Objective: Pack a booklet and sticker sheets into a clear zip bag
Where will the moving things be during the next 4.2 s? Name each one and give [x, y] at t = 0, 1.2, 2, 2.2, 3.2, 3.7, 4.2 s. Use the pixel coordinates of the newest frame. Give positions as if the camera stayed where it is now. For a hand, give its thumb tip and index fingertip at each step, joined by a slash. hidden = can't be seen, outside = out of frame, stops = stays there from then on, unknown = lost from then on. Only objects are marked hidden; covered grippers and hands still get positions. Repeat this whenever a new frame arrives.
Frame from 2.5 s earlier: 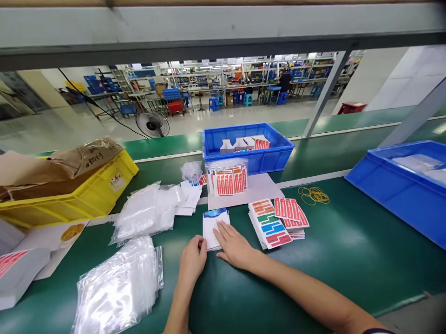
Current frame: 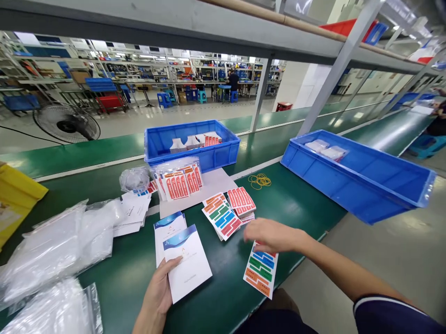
multicolored sticker sheet: [261, 266] [180, 256] [189, 254] [189, 256] [193, 259] stops
right hand: [255, 250]/[246, 240] [229, 217]/[223, 197] [243, 204]/[239, 204] [242, 207]/[237, 205] [250, 210]/[247, 212] [252, 213]/[246, 213] [249, 208]/[249, 210]

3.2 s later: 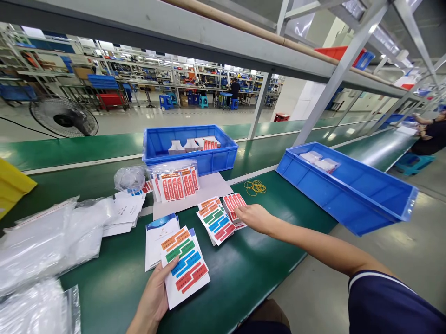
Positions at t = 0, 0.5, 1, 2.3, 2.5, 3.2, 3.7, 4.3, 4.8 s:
white and blue booklet: [185, 267] [185, 266] [186, 266] [163, 288] [159, 291] [170, 290] [180, 283] [185, 286] [185, 286]
multicolored sticker sheet: [185, 261] [185, 259] [186, 260] [174, 290] [173, 289] [188, 279] [198, 272] [203, 286] [203, 286]
red sticker sheet: [235, 206] [236, 207] [236, 206] [164, 298] [161, 301] [172, 300] [180, 291] [187, 301] [187, 301]
clear zip bag: [35, 310] [35, 310] [35, 310] [35, 310] [35, 310] outside [128, 303] [161, 270] [169, 262]
left hand: [182, 259]/[178, 246] [182, 259]/[178, 247] [183, 258]/[179, 247] outside outside outside [164, 317]/[164, 330] [185, 286]/[177, 304] [182, 285]/[184, 289]
right hand: [245, 215]/[241, 217] [246, 218]/[240, 218] [243, 213]/[244, 215] [173, 294]/[170, 297] [173, 295]/[173, 300] [182, 279]/[190, 244] [186, 276]/[177, 264] [183, 279]/[180, 288] [186, 280]/[182, 290]

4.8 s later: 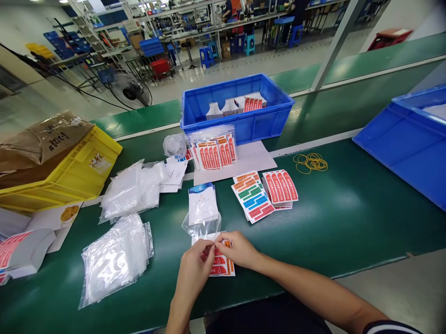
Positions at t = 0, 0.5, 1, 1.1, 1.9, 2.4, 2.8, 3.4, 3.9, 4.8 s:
white and blue booklet: [214, 252] [214, 252] [210, 256] [212, 248] [253, 280] [246, 278] [230, 272] [204, 266] hidden hidden
multicolored sticker sheet: [229, 262] [229, 262] [230, 264] [233, 258] [274, 290] [266, 287] [247, 277] [226, 265] [207, 254] hidden
red sticker sheet: [217, 262] [217, 262] [209, 260] [211, 252] [251, 284] [244, 280] [232, 275] [196, 274] [205, 262] hidden
clear zip bag: [201, 228] [198, 237] [172, 260] [154, 265] [199, 277] [198, 264] [200, 260] [200, 271] [202, 257] [212, 245]
left hand: [214, 246]/[216, 248] [208, 256]/[206, 266] [162, 265]/[160, 275] [152, 271]/[150, 280] [225, 266]/[225, 277] [223, 266]/[224, 275] [226, 267]/[228, 276] [230, 268]/[230, 275] [207, 233]/[203, 237] [218, 246]/[217, 245]
right hand: [218, 243]/[214, 249] [215, 249]/[215, 253] [220, 247]/[216, 249] [226, 243]/[221, 239] [260, 267]/[255, 261] [254, 265]/[250, 262] [242, 267]/[237, 247] [226, 262]/[225, 253] [222, 229]/[220, 234] [221, 243]/[224, 246]

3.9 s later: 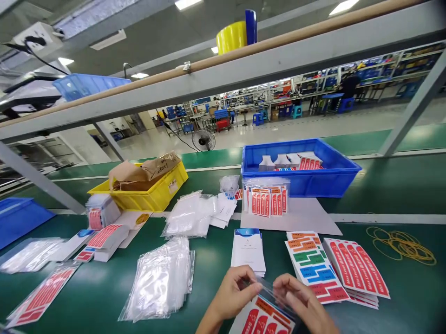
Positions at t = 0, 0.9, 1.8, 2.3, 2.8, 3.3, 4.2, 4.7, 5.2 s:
multicolored sticker sheet: [272, 312] hidden [263, 312] [263, 208] hidden hidden hidden hidden hidden
red sticker sheet: [263, 324] hidden [264, 326] [263, 227] [265, 201] [269, 206] stops
clear zip bag: [265, 314] [268, 310] [264, 313] [262, 219] [264, 198] [269, 201] stops
white and blue booklet: [248, 250] [248, 250] [248, 250] [248, 250] [248, 250] [248, 249] [238, 253] [235, 252] [254, 265]
left hand: [262, 286]/[254, 290] [269, 312]/[268, 311] [255, 292]/[250, 299] [231, 252]/[233, 248] [234, 254]/[234, 256] [222, 247]/[224, 249] [225, 254]/[231, 246] [219, 250]/[228, 242] [242, 259]/[245, 250]
right hand: [281, 289]/[275, 295] [273, 310]/[275, 318] [277, 312]/[276, 312] [274, 208]/[271, 202] [260, 207]/[250, 198] [239, 276]/[235, 259] unknown

